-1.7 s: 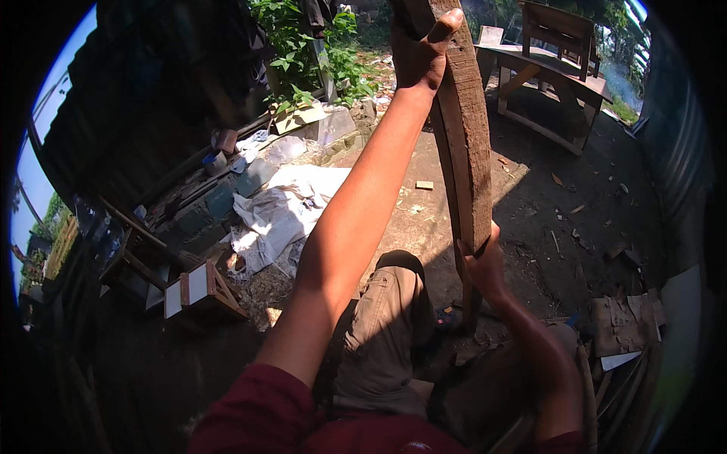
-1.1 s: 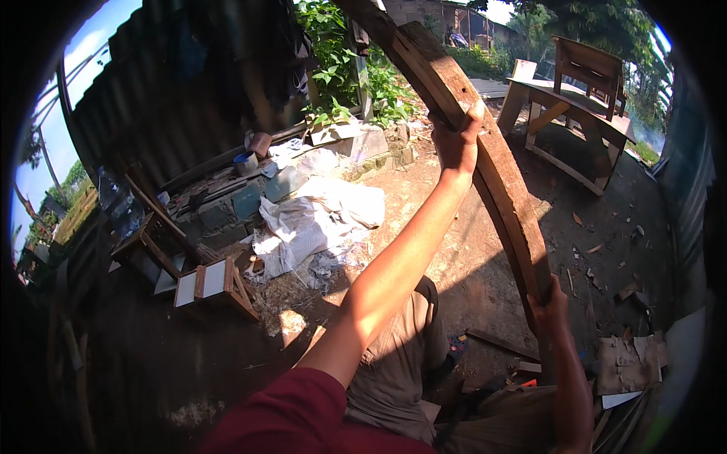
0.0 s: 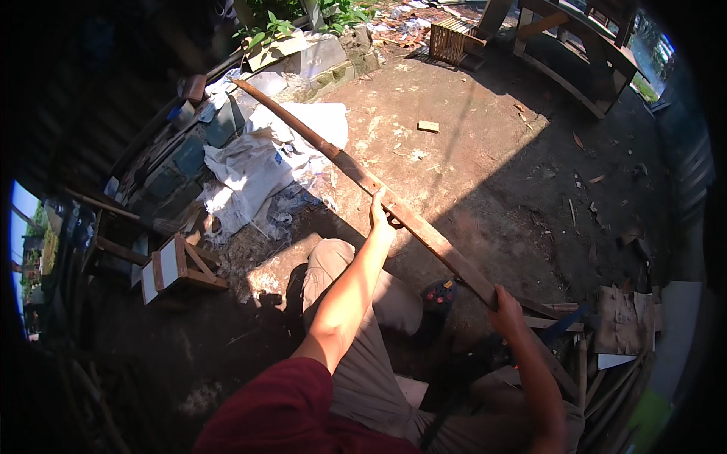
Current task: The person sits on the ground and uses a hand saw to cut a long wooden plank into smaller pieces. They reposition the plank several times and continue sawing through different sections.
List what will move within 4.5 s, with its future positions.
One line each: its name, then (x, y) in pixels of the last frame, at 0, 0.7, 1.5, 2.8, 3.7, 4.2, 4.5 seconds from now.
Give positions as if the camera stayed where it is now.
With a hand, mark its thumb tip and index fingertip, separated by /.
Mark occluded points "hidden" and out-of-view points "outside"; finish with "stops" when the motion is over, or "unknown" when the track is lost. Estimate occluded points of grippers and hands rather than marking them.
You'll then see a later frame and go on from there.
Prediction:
long wooden plank: (413, 224) (430, 250) (463, 266) (448, 253) (492, 278) (510, 285) (510, 290)
left hand: (381, 186)/(391, 194) (376, 192)/(369, 195) (405, 209)/(412, 218) (417, 217)/(403, 233) (483, 288)/(487, 265) (496, 293)/(502, 267) (502, 302)/(510, 278)
right hand: (490, 310)/(495, 287) (471, 292)/(473, 280) (509, 300)/(510, 290) (505, 307)/(514, 293) (521, 353)/(531, 357) (591, 453)/(591, 446) (587, 453)/(583, 449)

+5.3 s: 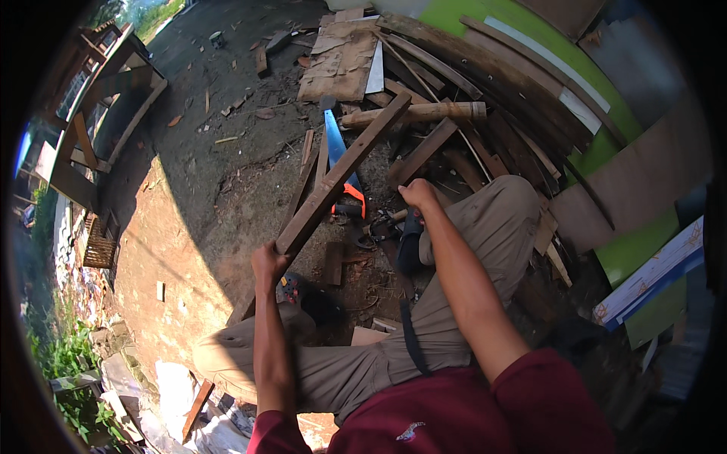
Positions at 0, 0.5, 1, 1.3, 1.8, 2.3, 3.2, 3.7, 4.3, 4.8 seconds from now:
long wooden plank: (286, 242) (301, 251) (314, 255) (299, 270) (285, 287) (281, 290) (263, 308) (250, 314) (269, 293) (282, 288)
left hand: (289, 253)/(277, 247) (312, 260)/(298, 247) (339, 251)/(324, 240) (327, 264)/(305, 260) (316, 260)/(301, 256) (319, 260)/(300, 253) (295, 283)/(289, 274) (271, 300)/(262, 293) (268, 301)/(261, 295) (285, 297)/(272, 288)
right hand: (396, 187)/(406, 189) (373, 165)/(371, 186) (370, 184)/(376, 194) (366, 191)/(369, 205) (359, 185)/(360, 194) (360, 212)/(347, 180) (355, 208)/(339, 192) (324, 238)/(311, 225) (319, 236)/(311, 232) (324, 238)/(318, 235)

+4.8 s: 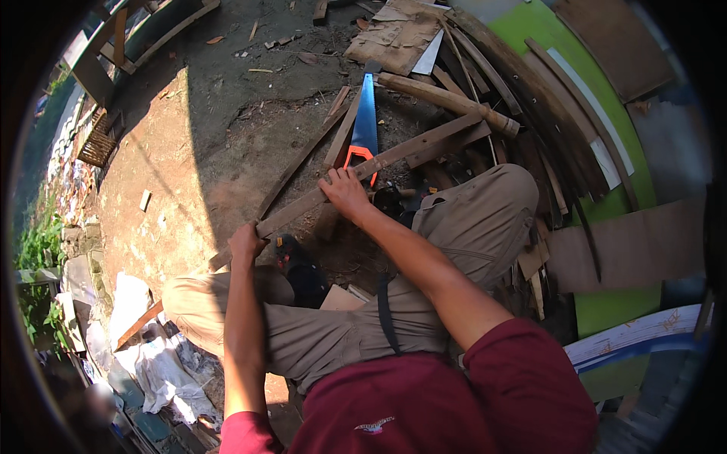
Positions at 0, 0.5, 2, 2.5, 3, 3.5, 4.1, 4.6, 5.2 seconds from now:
long wooden plank: (270, 225) (251, 227) (260, 226) (259, 228) (253, 226) (241, 196) (242, 196) (247, 189) (255, 207)
hand saw with orange handle: (365, 131) (365, 131) (365, 131) (365, 131) (365, 133) (382, 143) (416, 174) (451, 169) (465, 166)
left hand: (269, 235)/(259, 222) (279, 220)/(266, 209) (274, 223)/(273, 209) (276, 220)/(274, 212) (260, 226)/(265, 213) (253, 198)/(242, 184) (261, 187)/(255, 177) (254, 190)/(248, 180) (265, 208)/(261, 198)
right hand: (329, 188)/(324, 183) (359, 174)/(348, 145) (383, 211)/(392, 192) (372, 204)/(378, 194) (364, 191)/(364, 178) (381, 190)/(390, 178) (421, 210)/(430, 218) (451, 212)/(452, 223) (455, 211)/(448, 224)

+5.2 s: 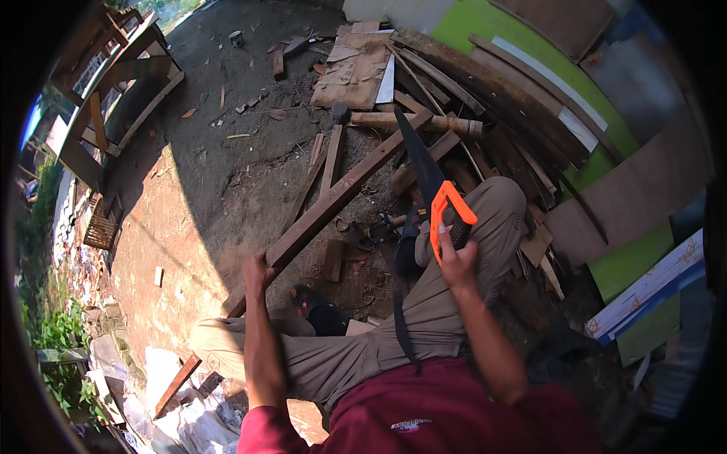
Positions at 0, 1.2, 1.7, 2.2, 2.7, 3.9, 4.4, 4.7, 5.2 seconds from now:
long wooden plank: (266, 266) (276, 267) (278, 262) (288, 254) (282, 268) (292, 279) (283, 281) (284, 283) (289, 269)
hand saw with orange handle: (434, 185) (410, 199) (401, 214) (402, 223) (397, 221) (397, 229) (376, 218) (369, 210) (392, 236)
left hand: (275, 265)/(269, 256) (288, 268)/(277, 261) (321, 242)/(303, 229) (340, 227)/(315, 212) (331, 234)/(319, 224) (340, 252)/(327, 242) (339, 248)/(326, 239) (343, 252)/(328, 243) (358, 234)/(334, 224)
right hand: (441, 226)/(439, 240) (417, 238)/(420, 231) (415, 248)/(422, 241) (421, 249)/(422, 249) (417, 244)/(417, 248) (419, 250)/(418, 257) (409, 248)/(413, 251) (409, 251)/(417, 257) (417, 267)/(424, 267)

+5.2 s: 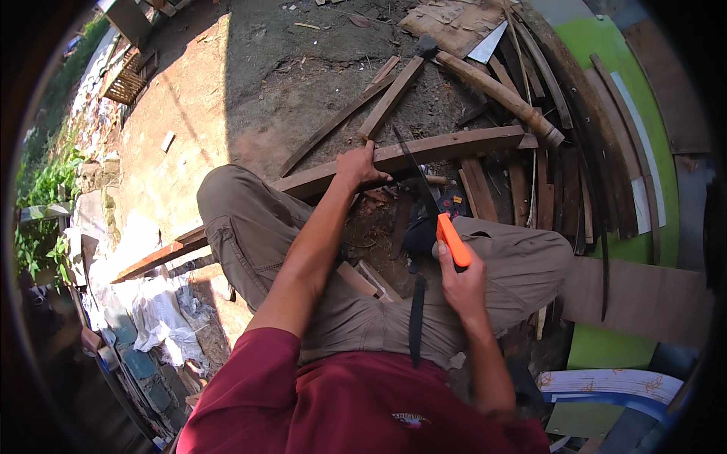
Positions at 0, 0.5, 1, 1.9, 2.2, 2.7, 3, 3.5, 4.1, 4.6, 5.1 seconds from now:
hand saw with orange handle: (435, 210) (420, 171) (420, 170) (415, 174) (420, 163) (416, 155) (432, 209) (421, 170) (410, 166) (429, 208) (430, 206)
right hand: (440, 250)/(445, 252) (426, 211)/(430, 216) (428, 207)/(432, 211) (423, 216)/(426, 217) (427, 196)/(431, 202) (423, 187)/(426, 193) (441, 253)/(440, 246) (426, 207)/(427, 206) (419, 205)/(420, 208) (437, 256)/(437, 251) (437, 242)/(436, 238)

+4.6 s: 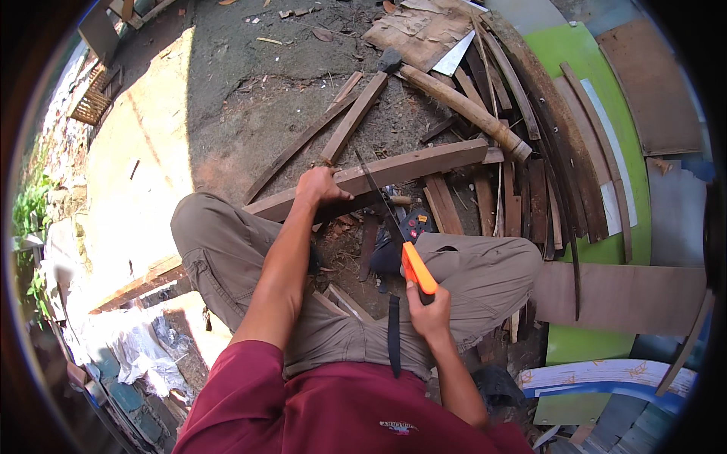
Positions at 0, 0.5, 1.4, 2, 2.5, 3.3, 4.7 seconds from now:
hand saw with orange handle: (401, 237) (402, 235) (398, 225) (377, 164) (379, 192) (374, 174) (379, 187)
left hand: (350, 200)/(334, 177) (350, 198)/(332, 175) (352, 199)/(331, 179) (356, 200)/(336, 177) (347, 195)/(328, 178) (354, 205)/(334, 190) (336, 164)/(329, 176)
right hand: (409, 285)/(410, 280) (409, 271)/(408, 266) (404, 261)/(404, 256) (382, 197)/(386, 202) (389, 231)/(389, 229) (381, 208)/(385, 216) (383, 229)/(388, 240)

